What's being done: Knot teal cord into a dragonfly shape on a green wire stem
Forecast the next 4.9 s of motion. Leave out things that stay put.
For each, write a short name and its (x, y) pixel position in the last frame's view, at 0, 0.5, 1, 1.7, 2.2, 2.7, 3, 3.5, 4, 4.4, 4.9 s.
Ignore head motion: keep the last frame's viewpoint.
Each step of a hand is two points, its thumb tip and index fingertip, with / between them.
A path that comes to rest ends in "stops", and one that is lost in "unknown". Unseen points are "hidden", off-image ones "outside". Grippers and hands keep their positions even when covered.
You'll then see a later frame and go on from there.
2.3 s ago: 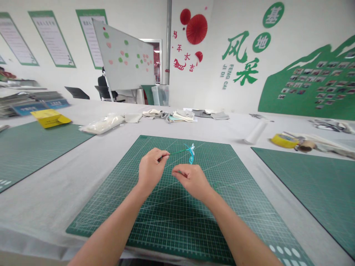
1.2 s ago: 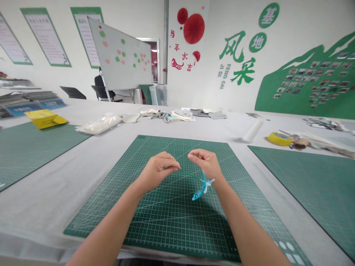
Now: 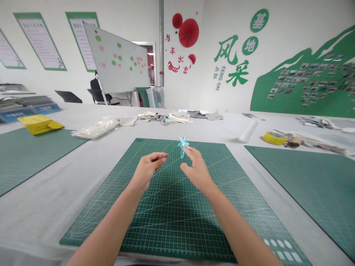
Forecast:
teal and white cord dragonfly on green wire stem: (183, 146) (180, 144) (187, 147) (183, 144) (185, 146) (186, 148) (190, 151) (192, 152) (179, 143) (168, 137) (182, 147)
left hand: (167, 159)/(168, 156) (170, 161)/(170, 158) (172, 162)/(173, 158) (172, 161)/(171, 159) (172, 162)/(172, 159) (172, 162)/(173, 159) (173, 163)/(175, 162) (173, 164)/(176, 162) (168, 159)/(168, 156) (161, 155)/(160, 152) (162, 157)/(165, 157)
right hand: (185, 164)/(181, 148) (173, 163)/(172, 165) (177, 159)/(176, 167) (184, 156)/(185, 164) (176, 160)/(173, 160) (177, 160)/(174, 162) (177, 161)/(183, 173) (177, 159)/(183, 173) (178, 158)/(174, 161) (175, 162)/(171, 162) (176, 168)/(169, 168)

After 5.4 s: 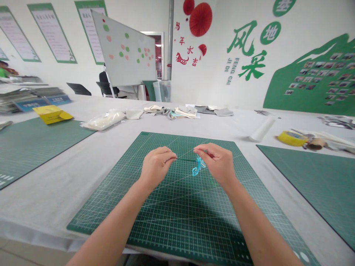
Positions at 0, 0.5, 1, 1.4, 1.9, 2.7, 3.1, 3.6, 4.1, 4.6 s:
teal and white cord dragonfly on green wire stem: (198, 162) (205, 184) (212, 176) (192, 143) (190, 150) (203, 181) (210, 168) (190, 142) (194, 155) (204, 181)
left hand: (175, 158)/(179, 159) (181, 168)/(184, 172) (181, 165)/(183, 167) (168, 151)/(170, 152) (168, 153)/(171, 154) (180, 167)/(184, 172) (179, 161)/(181, 164) (166, 151)/(168, 152) (172, 155)/(174, 157) (180, 167)/(184, 171)
right hand: (196, 150)/(193, 151) (196, 152)/(195, 154) (190, 156)/(190, 159) (179, 166)/(180, 171) (179, 169)/(173, 172) (199, 151)/(196, 154) (190, 157)/(190, 160) (177, 171)/(174, 178) (184, 166)/(178, 168) (198, 152)/(195, 155)

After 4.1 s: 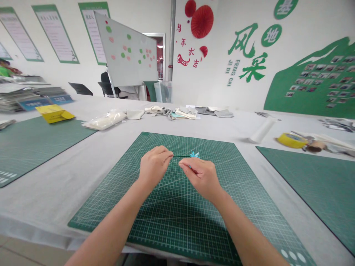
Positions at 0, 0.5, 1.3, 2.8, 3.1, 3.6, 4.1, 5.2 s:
teal and white cord dragonfly on green wire stem: (193, 155) (203, 181) (191, 143) (203, 157) (193, 143) (194, 151) (199, 176) (192, 144)
left hand: (171, 156)/(174, 157) (180, 167)/(183, 171) (167, 151)/(168, 152) (175, 157)/(177, 158) (168, 151)/(170, 153) (169, 154)/(173, 155) (179, 164)/(180, 168) (167, 152)/(169, 153)
right hand: (183, 166)/(177, 168) (197, 152)/(195, 155) (177, 171)/(175, 177) (188, 159)/(188, 163) (180, 168)/(178, 174) (179, 171)/(176, 178) (195, 155)/(190, 157) (177, 172)/(176, 179)

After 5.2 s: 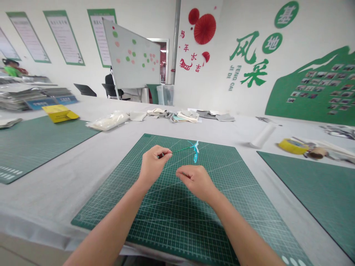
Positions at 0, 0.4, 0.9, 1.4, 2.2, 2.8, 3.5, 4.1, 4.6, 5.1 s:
teal and white cord dragonfly on green wire stem: (194, 147) (195, 155) (202, 177) (207, 162) (185, 136) (190, 143) (199, 150) (199, 150) (199, 155) (194, 157)
left hand: (170, 154)/(172, 155) (172, 156)/(175, 157) (180, 166)/(183, 170) (179, 160)/(180, 162) (167, 149)/(168, 147) (170, 152)/(171, 151) (178, 159)/(180, 158) (178, 160)/(179, 160) (175, 159)/(178, 161) (173, 158)/(176, 160)
right hand: (179, 174)/(178, 180) (180, 173)/(175, 178) (197, 158)/(192, 159) (189, 161)/(189, 164) (191, 163)/(190, 167) (208, 167)/(205, 146) (180, 165)/(178, 159) (182, 165)/(181, 169) (183, 167)/(180, 169) (189, 163)/(185, 165)

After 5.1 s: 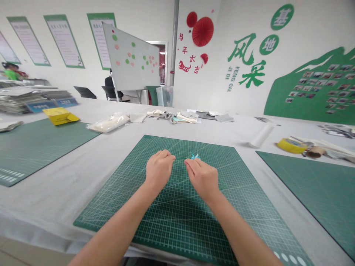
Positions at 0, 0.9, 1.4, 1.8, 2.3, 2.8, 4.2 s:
teal and white cord dragonfly on green wire stem: (194, 157) (211, 185) (195, 149) (193, 155) (197, 173) (210, 177) (196, 175)
left hand: (173, 159)/(176, 161) (184, 170)/(187, 173) (171, 156)/(173, 157) (171, 157)/(174, 158) (178, 164)/(180, 167) (182, 166)/(184, 168) (177, 165)/(179, 168)
right hand: (189, 164)/(185, 165) (192, 162)/(192, 164) (181, 170)/(180, 174) (180, 171)/(175, 174) (194, 159)/(190, 159) (191, 162)/(191, 164) (194, 158)/(192, 161)

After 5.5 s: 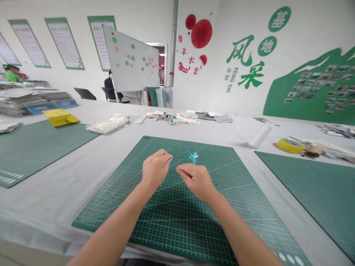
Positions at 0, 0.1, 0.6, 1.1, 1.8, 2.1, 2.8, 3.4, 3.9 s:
teal and white cord dragonfly on green wire stem: (192, 157) (194, 160) (198, 181) (206, 164) (196, 150) (196, 150) (197, 161) (190, 164) (210, 189)
left hand: (170, 158)/(173, 159) (172, 160)/(175, 161) (178, 168)/(180, 172) (179, 164)/(180, 166) (178, 162)/(179, 159) (179, 162)/(179, 159) (174, 162)/(178, 163) (170, 160)/(175, 162) (183, 173)/(187, 176)
right hand: (180, 170)/(175, 173) (182, 168)/(177, 170) (193, 158)/(191, 160) (187, 164)/(187, 166) (178, 169)/(177, 155) (179, 165)/(178, 164) (183, 170)/(180, 173) (195, 157)/(192, 156) (197, 156)/(196, 157)

